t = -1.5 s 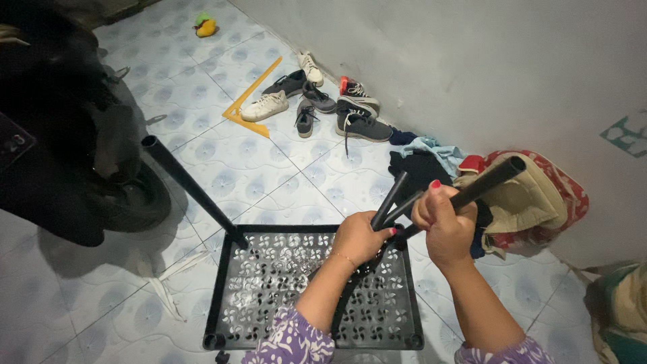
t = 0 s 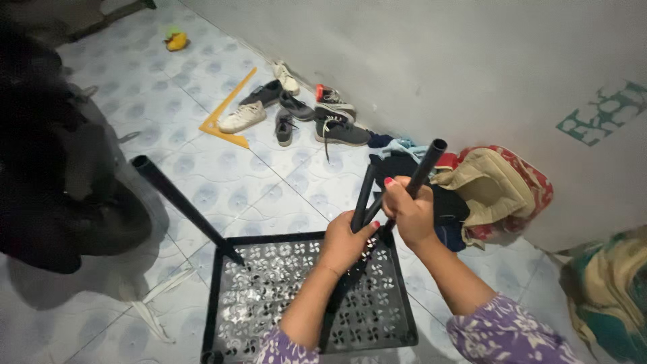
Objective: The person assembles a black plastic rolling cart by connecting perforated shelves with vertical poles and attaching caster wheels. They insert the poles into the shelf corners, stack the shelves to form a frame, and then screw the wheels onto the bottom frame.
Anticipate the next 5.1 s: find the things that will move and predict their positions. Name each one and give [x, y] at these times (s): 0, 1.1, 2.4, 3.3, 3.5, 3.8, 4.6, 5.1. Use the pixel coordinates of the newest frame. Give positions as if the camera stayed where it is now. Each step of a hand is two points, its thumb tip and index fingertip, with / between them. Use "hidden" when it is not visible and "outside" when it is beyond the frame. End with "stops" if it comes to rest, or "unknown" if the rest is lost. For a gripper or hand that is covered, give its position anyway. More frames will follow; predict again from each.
black plastic cart frame: [303, 298] [306, 262] [311, 263] [315, 264] [326, 255] [336, 245] [333, 245] [329, 241]
black pole: [414, 187] [357, 136] stops
black pole: [370, 213] [487, 260] [460, 266] [432, 214] stops
black pole: [359, 214] [404, 262] [401, 263] [354, 225] [345, 226] [356, 223] [302, 248] [274, 262]
left hand: [375, 221]/[364, 219] [403, 287]/[401, 274] [404, 296]/[396, 284] [375, 223]/[370, 231] [349, 240]/[344, 233] [324, 289]/[323, 259] [289, 314]/[282, 293] [276, 317]/[271, 295]
right hand: [391, 181]/[400, 204] [490, 233]/[464, 239] [431, 235]/[434, 261] [380, 249]/[377, 235] [363, 242]/[344, 247] [365, 240]/[351, 261] [276, 260]/[290, 286] [253, 275]/[264, 298]

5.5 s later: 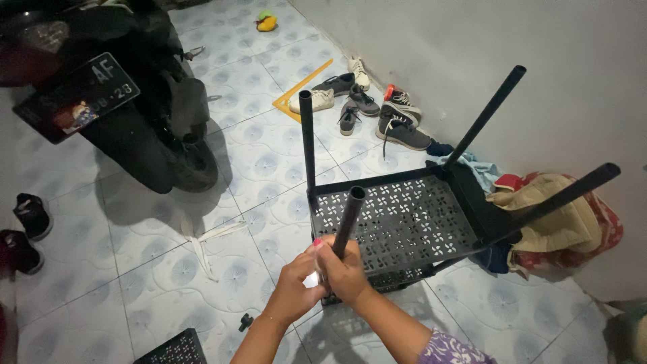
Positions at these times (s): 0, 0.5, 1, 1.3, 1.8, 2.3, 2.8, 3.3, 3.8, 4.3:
black plastic cart frame: [396, 229] [401, 227] [401, 225] [393, 217] [397, 220] [387, 200] stops
black pole: [342, 239] [334, 248] [340, 254] [330, 238] [327, 235] [332, 164] hidden hidden hidden hidden
black perforated shelf tray: [174, 351] [174, 351] [174, 351] [174, 351] [174, 351] [174, 351] [174, 351] [174, 351] [219, 353] [227, 350]
left hand: [328, 287]/[328, 268] [329, 286]/[329, 268] [332, 279]/[337, 258] [322, 271]/[328, 249] [317, 273]/[325, 235] [248, 228]/[243, 200] [108, 312]/[100, 293] outside outside outside
right hand: [318, 245]/[320, 264] [313, 252]/[316, 271] [320, 252]/[316, 265] [311, 240]/[319, 258] [306, 250]/[316, 237] [332, 222]/[337, 215] [217, 231]/[220, 231] [192, 298]/[194, 298] [240, 317]/[243, 302] [249, 313]/[257, 310]

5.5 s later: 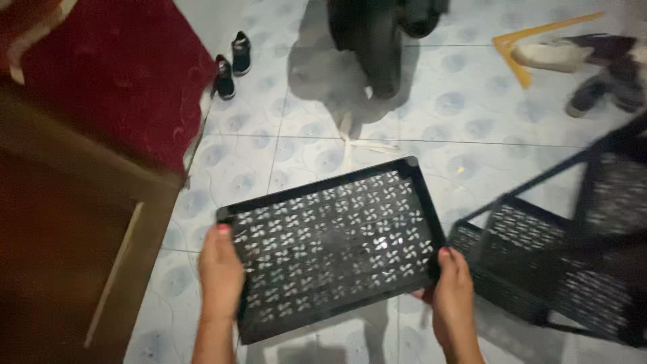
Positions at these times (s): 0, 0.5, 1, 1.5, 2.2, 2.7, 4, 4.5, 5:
black perforated shelf tray: [332, 248] [420, 282] [579, 261] [576, 281] [574, 280] [559, 270] [564, 247] [575, 246] [581, 242]
left hand: [227, 230]/[226, 227] [299, 192]/[306, 176] [454, 157]/[450, 148] [475, 173]/[470, 174] [470, 170]/[467, 172] [474, 160]/[469, 176] outside outside outside
right hand: [447, 255]/[436, 252] [565, 316]/[550, 311] outside outside outside outside outside outside/[625, 356] outside/[631, 351]

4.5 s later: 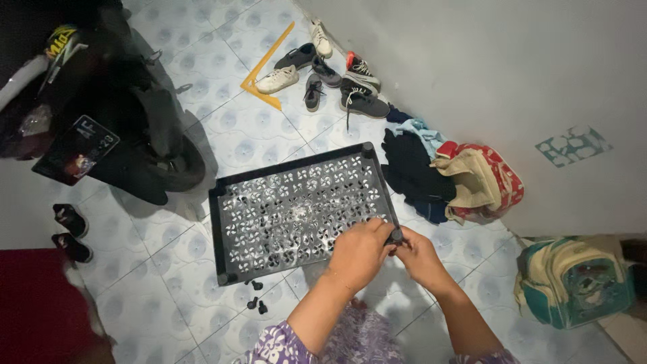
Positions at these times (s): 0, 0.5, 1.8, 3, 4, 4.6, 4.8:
black plastic cart frame: [303, 220] [303, 220] [303, 220] [303, 220] [304, 264] [272, 268] [269, 266]
black perforated shelf tray: [303, 212] [300, 210] [303, 210] [303, 233] [346, 244] [338, 238] [339, 234]
left hand: [393, 249]/[391, 232] [390, 245]/[390, 229] [390, 251]/[386, 230] [341, 160]/[340, 147] [257, 222]/[264, 211] [271, 209]/[282, 203] [274, 209]/[284, 201]
right hand: [388, 249]/[382, 240] [388, 246]/[382, 235] [389, 158]/[384, 166] [362, 138]/[367, 151] [229, 198]/[253, 206] [241, 192]/[259, 202] [249, 190]/[263, 198]

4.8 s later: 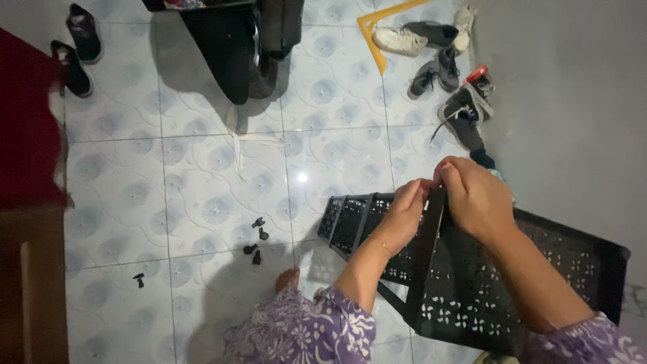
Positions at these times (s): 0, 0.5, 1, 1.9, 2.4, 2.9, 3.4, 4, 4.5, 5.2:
black plastic cart frame: [414, 255] [450, 254] [465, 244] [499, 284] [610, 327] [606, 306] [583, 265] outside outside [441, 276]
black perforated shelf tray: [518, 278] [601, 304] outside outside outside [619, 263] outside outside outside [392, 265]
left hand: [424, 190]/[437, 188] [424, 182]/[426, 168] [410, 229]/[409, 248] [391, 210]/[416, 207] [418, 199]/[408, 178] [401, 184]/[391, 158] [408, 161]/[395, 148] [427, 137]/[389, 117] [434, 216]/[405, 187] [372, 226]/[336, 200]
right hand: [450, 167]/[442, 180] [455, 150]/[448, 160] [453, 202]/[455, 197] [427, 181]/[434, 180] [442, 195]/[437, 179] [468, 191]/[466, 181] [599, 219]/[568, 221] [595, 242]/[552, 242] [535, 307]/[493, 290] [410, 245]/[411, 250]

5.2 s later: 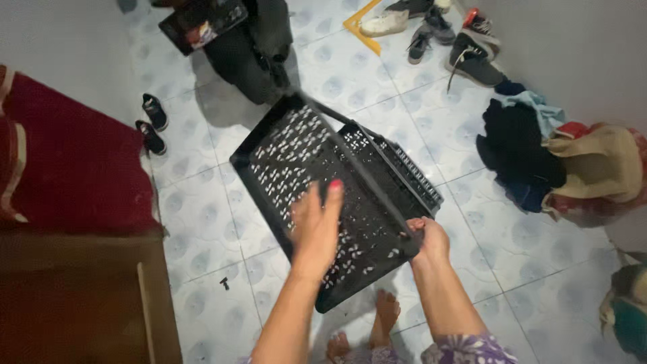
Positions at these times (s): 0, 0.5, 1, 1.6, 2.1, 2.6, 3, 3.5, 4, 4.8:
black plastic cart frame: [349, 192] [322, 234] [293, 264] [344, 284] [346, 277] [325, 298] stops
black perforated shelf tray: [318, 202] [241, 253] [184, 307] [237, 328] [243, 324] [235, 338] stops
black caster wheel: [297, 223] [297, 223] [297, 223] [297, 223] [297, 223] [297, 223] [297, 223] [297, 223] [298, 216] [324, 246]
black caster wheel: [304, 235] [304, 235] [304, 235] [304, 235] [304, 235] [304, 235] [304, 235] hidden hidden [330, 252]
black caster wheel: [294, 248] [294, 248] [294, 248] [294, 248] [294, 248] [294, 248] [294, 248] [291, 237] [288, 225] [315, 209]
black caster wheel: [305, 253] [305, 253] [305, 253] [305, 253] [305, 253] [305, 253] [305, 253] [305, 245] [306, 237] [325, 226]
left hand: [336, 193]/[306, 184] [289, 264]/[259, 248] [210, 322]/[190, 312] [255, 355]/[231, 338] [257, 349]/[235, 335] [332, 288]/[316, 277] [315, 272]/[303, 265] [329, 275]/[303, 265] [290, 239]/[279, 235] [299, 238]/[295, 237]
right hand: [421, 214]/[422, 219] [387, 266]/[368, 287] [395, 271]/[395, 286] [427, 314]/[423, 319] [428, 312]/[424, 318] [361, 267]/[363, 272] [327, 248]/[326, 247] [294, 260]/[293, 242] [298, 221]/[296, 210] [313, 261]/[308, 248]

